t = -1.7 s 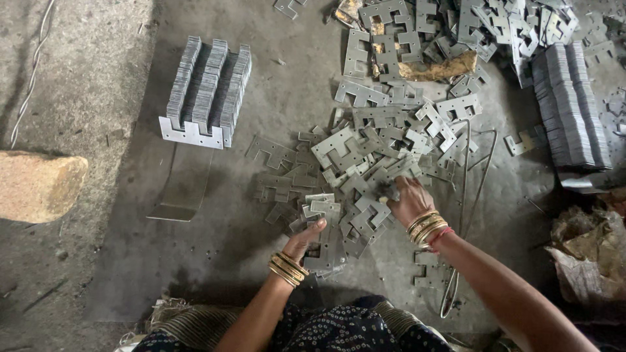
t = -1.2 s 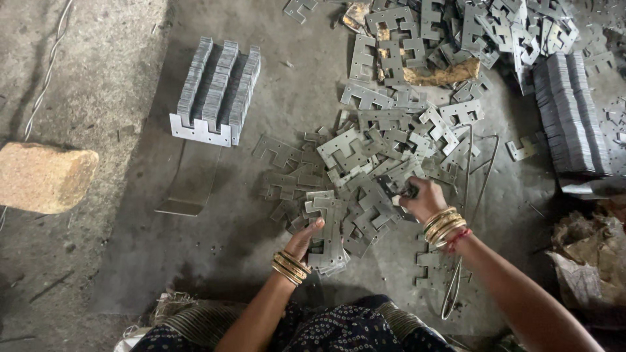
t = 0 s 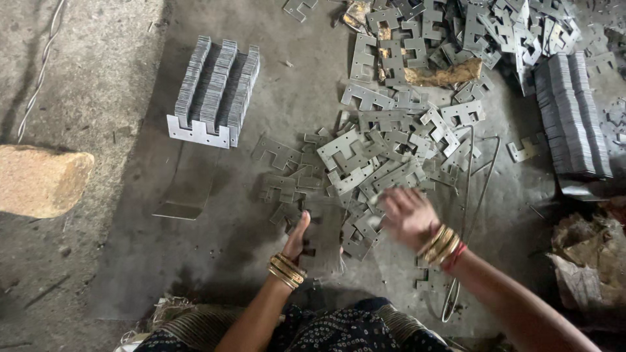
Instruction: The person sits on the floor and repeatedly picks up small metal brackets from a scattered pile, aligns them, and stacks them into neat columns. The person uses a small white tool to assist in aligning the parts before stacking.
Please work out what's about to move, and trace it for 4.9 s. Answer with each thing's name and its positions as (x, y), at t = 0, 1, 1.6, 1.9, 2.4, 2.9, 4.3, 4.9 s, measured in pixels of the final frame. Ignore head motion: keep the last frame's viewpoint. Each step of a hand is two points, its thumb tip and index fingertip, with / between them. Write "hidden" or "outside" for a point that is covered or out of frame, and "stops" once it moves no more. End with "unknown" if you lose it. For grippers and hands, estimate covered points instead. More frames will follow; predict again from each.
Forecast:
bunch of notched metal brackets: (323, 238) (327, 248) (324, 242) (333, 247) (323, 245) (327, 244) (331, 250) (316, 204)
left hand: (305, 211)/(331, 219) (312, 219)/(341, 228) (315, 223)/(337, 227) (322, 227)/(342, 226) (313, 230)/(333, 235) (313, 228)/(328, 228) (319, 230)/(334, 230) (316, 227)/(310, 213)
right hand: (378, 217)/(379, 207) (429, 179)/(417, 162) (422, 177)/(418, 159) (395, 199)/(384, 179) (401, 184)/(385, 172) (381, 206)/(387, 184) (380, 236)/(373, 214) (330, 225)/(336, 191)

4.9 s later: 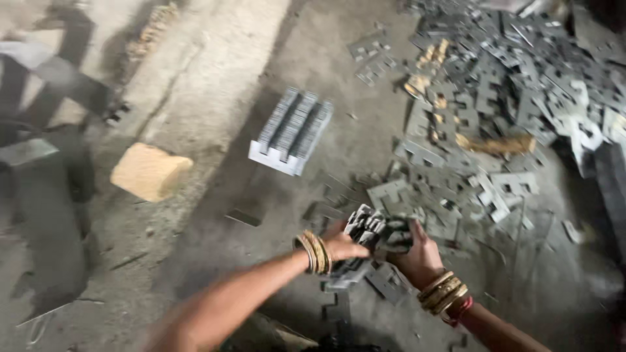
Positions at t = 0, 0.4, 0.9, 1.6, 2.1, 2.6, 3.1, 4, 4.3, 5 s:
bunch of notched metal brackets: (370, 235) (296, 223) (277, 199) (288, 162) stops
bunch of notched metal brackets: hidden hidden hidden hidden hidden hidden hidden (373, 229) (380, 246) (386, 253)
long U-shaped bent wire: (513, 262) (513, 262) (513, 262) (513, 262) (513, 262) (513, 262) (513, 262) (533, 282) (566, 275) (574, 300)
left hand: (367, 256)/(362, 243) (272, 237)/(279, 220) (262, 209)/(284, 178) (268, 162)/(262, 117) (276, 162)/(264, 114) (325, 193)/(328, 174) (365, 197)/(362, 187) (377, 201)/(384, 208) (382, 220)/(389, 225) (387, 244)/(392, 231)
right hand: (381, 255)/(390, 225) (297, 236)/(309, 206) (290, 216)/(293, 189) (277, 171)/(315, 141) (312, 178)/(337, 148) (418, 202)/(407, 184) (433, 199)/(420, 187) (519, 270)/(539, 274) (559, 246)/(583, 244) (559, 276)/(572, 275)

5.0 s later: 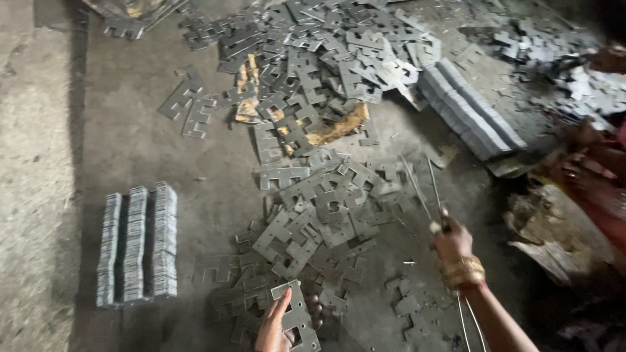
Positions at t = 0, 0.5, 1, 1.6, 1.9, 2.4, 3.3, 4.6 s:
bunch of notched metal brackets: (295, 316) (320, 315) (322, 315) (341, 255) (340, 264) (342, 271) (338, 272) (324, 283)
long U-shaped bent wire: (450, 249) hidden hidden (474, 266) stops
notched metal bracket: hidden (424, 182) (424, 182) (424, 182) (426, 182) (431, 183) (433, 162) hidden
left hand: (290, 307)/(289, 286) (312, 287)/(322, 284) (314, 301)/(317, 285) (330, 232)/(335, 238) (330, 242)/(330, 242) (342, 246)/(344, 262) (340, 258)/(339, 254) (307, 261)/(317, 262)
right hand: (433, 227)/(441, 217) (477, 266)/(500, 247) (398, 196)/(401, 177) (400, 216)/(394, 197) (438, 193)/(431, 174) (437, 196)/(438, 180) (444, 179)/(448, 166) (367, 221)/(358, 212)

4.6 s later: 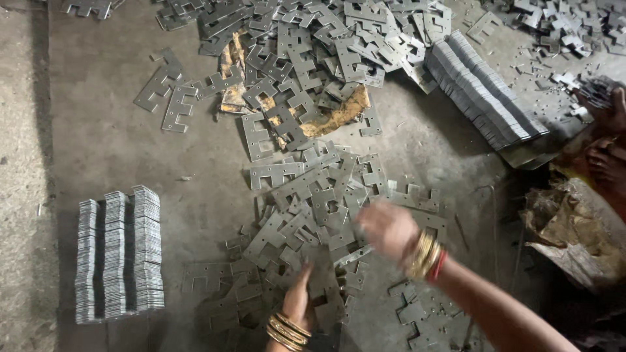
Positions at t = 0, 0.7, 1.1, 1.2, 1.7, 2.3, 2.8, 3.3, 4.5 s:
bunch of notched metal brackets: (323, 286) (311, 296) (309, 289) (310, 292) (312, 295) (318, 292) (327, 292) (332, 292) (314, 311)
left hand: (306, 263)/(316, 263) (301, 276)/(306, 269) (299, 269)/(300, 262) (298, 270)/(304, 264) (296, 275)/(307, 270) (310, 281)/(302, 279) (305, 269)/(310, 266) (312, 290)/(308, 270) (286, 279)/(306, 278)
right hand: (370, 223)/(361, 214) (371, 182)/(379, 174) (361, 221)/(369, 198) (362, 219)/(372, 199) (361, 217)/(366, 201) (405, 203)/(404, 182) (387, 232)/(375, 207) (417, 237)/(421, 215) (364, 241)/(351, 223)

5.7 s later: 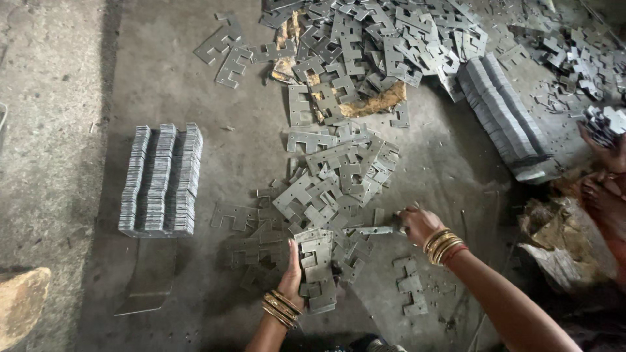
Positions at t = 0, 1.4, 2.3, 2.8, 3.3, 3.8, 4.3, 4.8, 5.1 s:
bunch of notched metal brackets: (317, 270) (307, 286) (321, 274) (322, 275) (326, 284) (326, 274) (314, 271) (319, 268) (313, 271)
notched metal bracket: hidden hidden hidden (360, 260) (355, 251) (323, 263) hidden hidden hidden
left hand: (285, 246)/(302, 247) (284, 260)/(287, 261) (315, 258)/(311, 251) (327, 270)/(320, 264) (331, 273)/(330, 264) (304, 256)/(326, 255) (290, 252)/(304, 249) (314, 256)/(304, 257) (308, 256)/(313, 251)
right hand: (406, 227)/(399, 214) (354, 178)/(353, 154) (394, 203)/(378, 193) (363, 252)/(357, 236) (369, 254)/(369, 234) (351, 253)/(359, 232) (368, 212)/(370, 200) (376, 182)/(387, 171) (390, 180)/(400, 170)

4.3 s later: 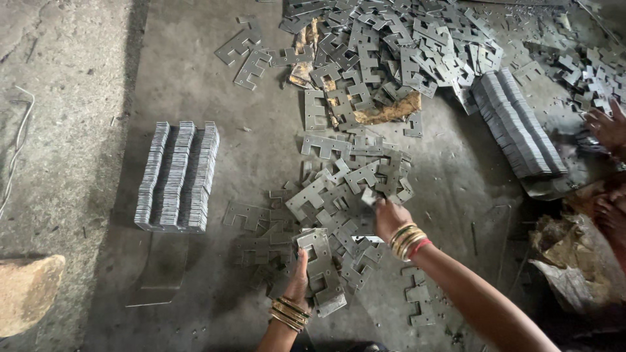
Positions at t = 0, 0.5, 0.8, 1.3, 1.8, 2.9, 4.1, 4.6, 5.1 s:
bunch of notched metal brackets: (322, 271) (327, 268) (322, 270) (334, 274) (335, 269) (335, 272) (327, 280) (326, 271) (323, 279)
left hand: (300, 250)/(313, 249) (324, 256)/(312, 256) (319, 255)/(322, 251) (328, 253)/(333, 247) (301, 239)/(315, 242) (317, 249)/(339, 254) (304, 254)/(321, 253) (314, 257)/(332, 257) (309, 265)/(321, 262)
right hand: (379, 216)/(381, 204) (389, 186)/(401, 177) (401, 185)/(412, 177) (401, 197)/(417, 187) (387, 226)/(387, 206) (424, 186)/(427, 177) (383, 193)/(361, 175) (409, 196)/(401, 186) (393, 193)/(390, 182)

